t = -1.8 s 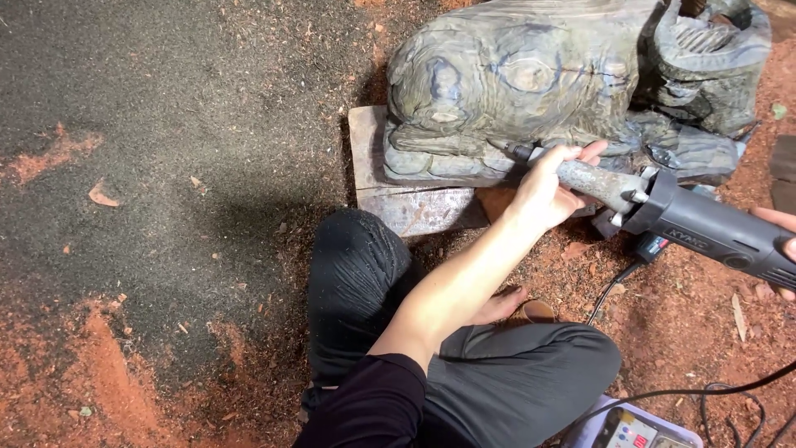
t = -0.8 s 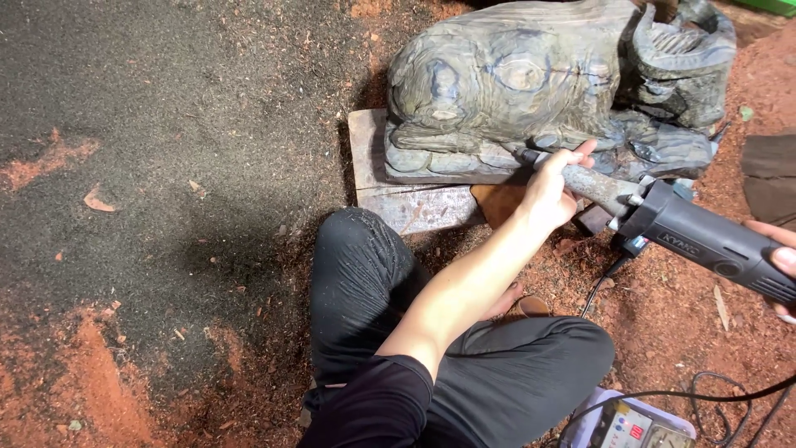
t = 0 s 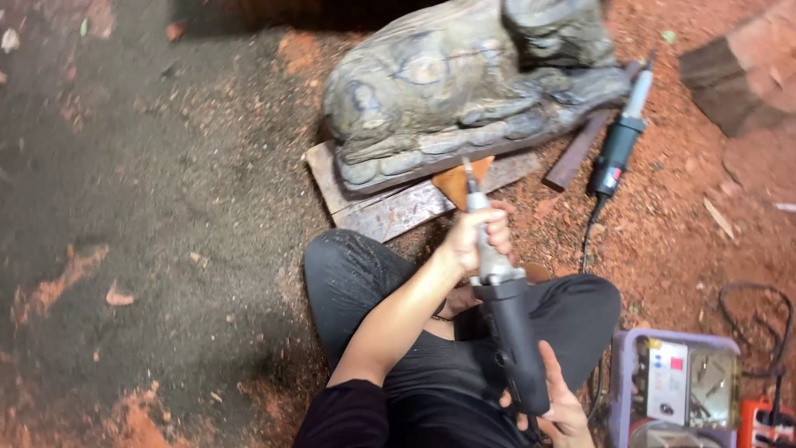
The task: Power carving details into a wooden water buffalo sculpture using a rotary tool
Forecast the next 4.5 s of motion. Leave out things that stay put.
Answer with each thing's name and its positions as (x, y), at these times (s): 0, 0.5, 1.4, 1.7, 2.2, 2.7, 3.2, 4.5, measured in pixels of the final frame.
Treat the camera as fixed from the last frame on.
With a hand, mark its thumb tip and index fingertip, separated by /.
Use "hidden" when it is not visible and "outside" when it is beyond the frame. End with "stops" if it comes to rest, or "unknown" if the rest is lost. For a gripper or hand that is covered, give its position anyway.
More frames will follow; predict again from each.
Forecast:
black rotary grinder: (502, 294) (526, 309) (570, 298) (577, 294) (574, 290) (668, 244) (663, 212) (692, 193)
wooden water buffalo sculpture: (466, 90) (466, 90) (466, 90) (466, 90) (466, 90) (466, 90) (466, 90) (495, 80)
left hand: (500, 215)/(509, 207) (535, 234)/(535, 227) (488, 294)/(494, 283) (491, 295)/(515, 269) (492, 290)/(513, 270) (473, 300)/(480, 289) (475, 302)/(484, 294) (392, 122)/(338, 89)
right hand: (543, 415)/(542, 345) (505, 362)/(500, 312) (549, 348)/(522, 321) (555, 345)/(524, 318) (553, 343)/(522, 317) (621, 301)/(620, 287) (610, 243)/(625, 247) (623, 112)/(617, 118)

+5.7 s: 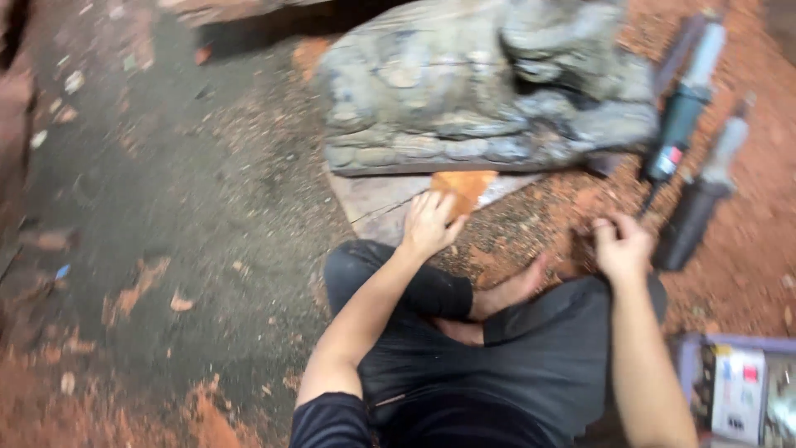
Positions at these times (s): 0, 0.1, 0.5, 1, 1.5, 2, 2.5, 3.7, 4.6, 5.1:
black rotary grinder: (709, 190) (709, 190) (709, 190) (717, 188) (719, 166) stops
teal rotary grinder: (688, 100) (688, 100) (688, 100) (688, 100) (709, 73) (721, 91) (657, 287) (425, 258) (417, 244) (418, 243)
left hand: (463, 216)/(457, 198) (480, 230)/(477, 218) (491, 313)/(513, 286) (502, 313)/(515, 293) (501, 311)/(518, 289) (516, 308)/(557, 261) (540, 259)/(551, 228) (452, 158)/(471, 158) (452, 162)/(455, 165) (452, 161)/(464, 159)
right hand: (601, 223)/(608, 217) (589, 253)/(596, 241) (670, 246)/(668, 241) (679, 208)/(720, 213) (641, 139)/(694, 119) (665, 163)/(674, 154) (658, 380)/(612, 315) (526, 329)/(539, 271) (517, 319)/(530, 262) (519, 318)/(531, 260)

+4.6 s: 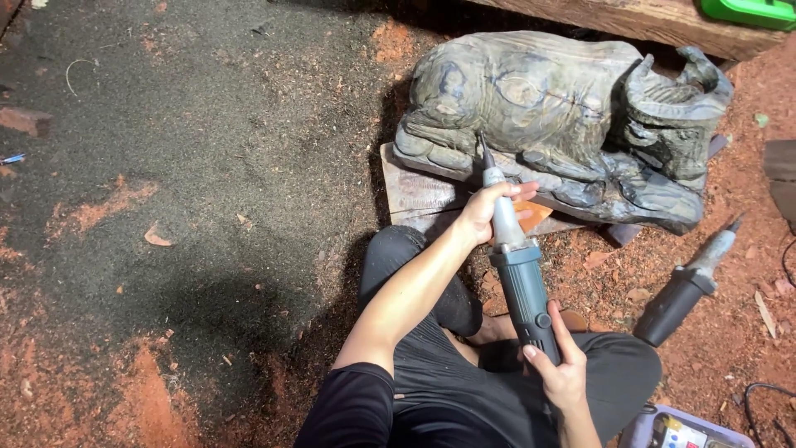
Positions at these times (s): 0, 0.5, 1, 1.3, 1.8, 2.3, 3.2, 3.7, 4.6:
left hand: (514, 191)/(514, 196) (514, 191)/(523, 193) (516, 189)/(532, 184) (514, 189)/(528, 187) (519, 193)/(536, 189) (519, 193)/(536, 188) (514, 194)/(530, 191) (516, 195)/(520, 195) (524, 201)/(533, 193)

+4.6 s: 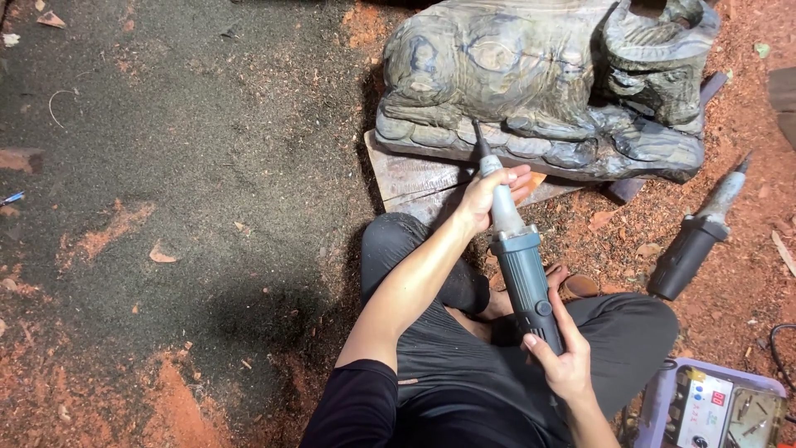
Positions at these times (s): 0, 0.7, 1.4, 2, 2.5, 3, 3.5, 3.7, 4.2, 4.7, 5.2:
teal rotary grinder: (517, 245) (516, 248) (520, 252) (518, 247) (538, 254) (533, 255) (529, 266) (532, 284) (522, 253) stops
left hand: (513, 179)/(524, 169) (513, 183)/(523, 169) (522, 183)/(527, 171) (520, 177)/(523, 166) (546, 186)/(539, 175) (539, 185)/(538, 172) (532, 197)/(537, 183) (539, 212)/(550, 197) (514, 182)/(526, 173) stops
right hand: (529, 341)/(551, 291) (530, 341)/(551, 292) (532, 345)/(554, 296) (528, 340)/(549, 293) (546, 341)/(573, 299) (540, 341)/(564, 300) (534, 358)/(551, 311) (541, 381)/(554, 325) (544, 346)/(558, 296) (541, 344)/(558, 293) (537, 342)/(555, 292)

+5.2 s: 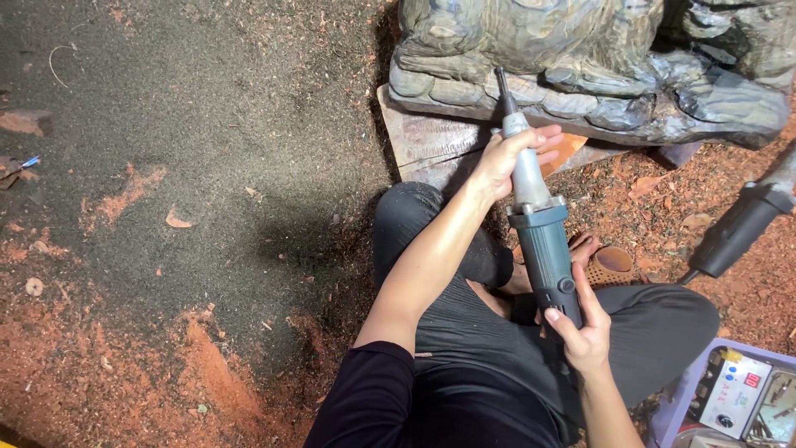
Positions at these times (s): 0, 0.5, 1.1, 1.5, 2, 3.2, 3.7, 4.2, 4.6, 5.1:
teal rotary grinder: (539, 219) (545, 221) (543, 212) (542, 210) (543, 218) (493, 200) (542, 230) (563, 217) (590, 235) (643, 163)
left hand: (540, 141)/(552, 131) (545, 144)/(554, 124) (524, 138)/(537, 118) (525, 139)/(537, 118) (533, 143)/(537, 120) (487, 121)/(475, 127) (545, 150)/(543, 140) (563, 135)/(573, 133) (584, 149)/(584, 146) (634, 72)/(634, 76)
right hand: (551, 317)/(575, 263) (562, 317)/(585, 268) (572, 304)/(590, 250) (570, 302)/(587, 252) (564, 311)/(583, 260) (508, 281)/(529, 236) (547, 321)/(574, 278) (571, 318)/(599, 267) (601, 335)/(629, 286) (665, 280)/(698, 219)

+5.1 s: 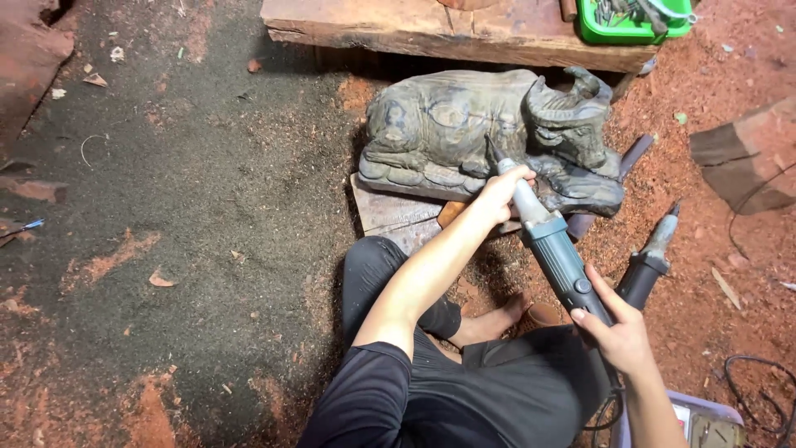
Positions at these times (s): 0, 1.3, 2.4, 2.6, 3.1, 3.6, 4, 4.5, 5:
teal rotary grinder: (546, 231) (547, 239) (542, 242) (539, 243) (538, 240) (494, 310) (504, 306) (517, 337) (584, 395)
left hand: (529, 172)/(531, 177) (528, 182)/(533, 178) (524, 185)/(528, 177) (517, 187)/(525, 177) (525, 182)/(527, 177) (493, 247)/(513, 238) (504, 238)/(511, 234) (538, 271)/(549, 265) (513, 314)/(510, 307)
right hand: (578, 319)/(589, 269) (582, 326)/(592, 275) (576, 329)/(586, 276) (576, 329)/(585, 277) (567, 327)/(581, 276) (519, 413)/(516, 345) (535, 426)/(529, 353) (533, 403)/(515, 351) (568, 435)/(558, 398)

